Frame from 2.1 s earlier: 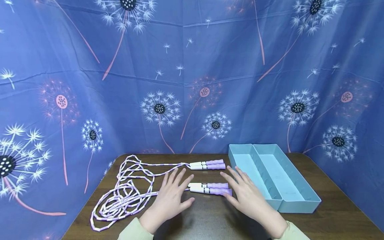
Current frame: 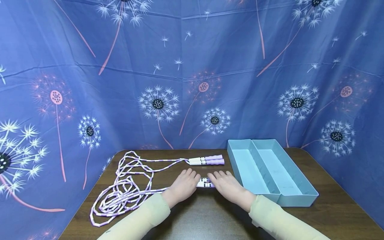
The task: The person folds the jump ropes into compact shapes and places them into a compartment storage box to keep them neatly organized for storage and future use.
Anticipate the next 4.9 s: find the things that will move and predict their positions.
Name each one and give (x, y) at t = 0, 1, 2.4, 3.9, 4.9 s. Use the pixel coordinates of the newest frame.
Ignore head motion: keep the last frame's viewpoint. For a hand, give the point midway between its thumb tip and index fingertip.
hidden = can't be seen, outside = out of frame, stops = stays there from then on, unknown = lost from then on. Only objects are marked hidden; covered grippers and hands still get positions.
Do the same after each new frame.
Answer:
purple and white beaded jump rope: (205, 183) (207, 178) (212, 160) (218, 147) (214, 153)
left hand: (199, 185) (201, 177) (186, 181) (202, 184) (220, 176)
right hand: (217, 181) (217, 176) (233, 160) (232, 158) (225, 163)

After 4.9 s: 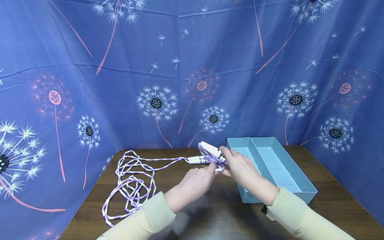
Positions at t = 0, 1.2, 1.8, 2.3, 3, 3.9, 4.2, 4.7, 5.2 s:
purple and white beaded jump rope: (212, 152) (214, 158) (214, 163) (217, 171) (211, 182) (210, 177) (211, 171) (210, 162) (212, 158)
left hand: (218, 174) (218, 183) (216, 186) (211, 174) (207, 165) (205, 167) (206, 170) (211, 176) (212, 183)
right hand: (223, 162) (225, 160) (230, 165) (230, 171) (224, 180) (219, 173) (221, 168) (224, 161) (227, 158)

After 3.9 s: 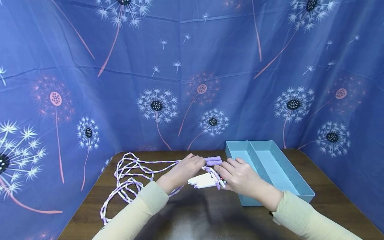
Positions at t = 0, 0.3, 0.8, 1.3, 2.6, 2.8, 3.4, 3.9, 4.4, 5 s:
purple and white beaded jump rope: (210, 179) (211, 173) (211, 164) (212, 160) (217, 164) (215, 167) (213, 183) (211, 199) (212, 194) (217, 188)
left hand: (205, 169) (206, 172) (211, 178) (212, 185) (209, 195) (208, 192) (204, 185) (202, 179) (202, 174) (199, 170)
right hand: (220, 175) (221, 169) (225, 162) (227, 160) (232, 166) (231, 170) (228, 183) (226, 194) (222, 187) (226, 184)

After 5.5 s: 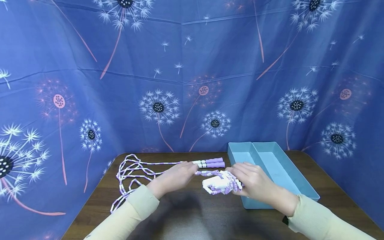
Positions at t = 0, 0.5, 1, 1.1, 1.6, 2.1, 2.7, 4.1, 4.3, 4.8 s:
purple and white beaded jump rope: (221, 183) (222, 167) (222, 157) (223, 156) (223, 158) (220, 167) (218, 176) (216, 182) (215, 185) (213, 191)
left hand: (198, 175) (205, 183) (207, 188) (207, 188) (207, 189) (207, 190) (205, 180) (208, 163) (209, 163) (205, 161)
right hand: (231, 180) (235, 170) (239, 164) (239, 163) (241, 162) (240, 163) (235, 174) (233, 181) stops

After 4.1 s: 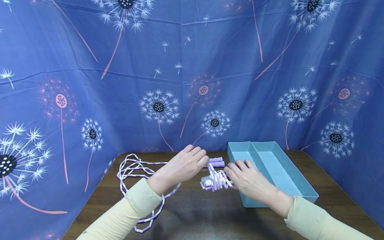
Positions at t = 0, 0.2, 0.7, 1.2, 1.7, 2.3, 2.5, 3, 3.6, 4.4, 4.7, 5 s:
purple and white beaded jump rope: (216, 181) (214, 184) (213, 189) (216, 187) (220, 169) (229, 149) (229, 147) (230, 142) (227, 146) (222, 164) (219, 173) (211, 183)
left hand: (208, 162) (209, 162) (205, 160) (204, 164) (207, 168) (207, 176) (207, 177) (208, 182) (210, 184) (210, 176) (210, 171) (208, 168)
right hand: (233, 180) (231, 180) (230, 179) (233, 176) (233, 169) (242, 155) (241, 154) (244, 150) (245, 152) (240, 164) (234, 169) (228, 178)

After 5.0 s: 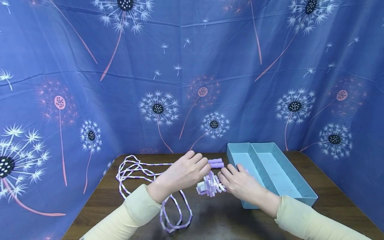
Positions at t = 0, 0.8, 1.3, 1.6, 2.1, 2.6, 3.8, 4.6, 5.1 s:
purple and white beaded jump rope: (211, 185) (208, 200) (212, 198) (215, 195) (216, 188) (224, 173) (225, 150) (222, 158) (218, 167)
left hand: (207, 169) (203, 164) (203, 162) (202, 164) (200, 173) (198, 179) (209, 193) (213, 189) (213, 181)
right hand: (227, 179) (221, 188) (226, 183) (228, 179) (230, 174) (234, 170) (241, 157) (240, 164) (235, 169)

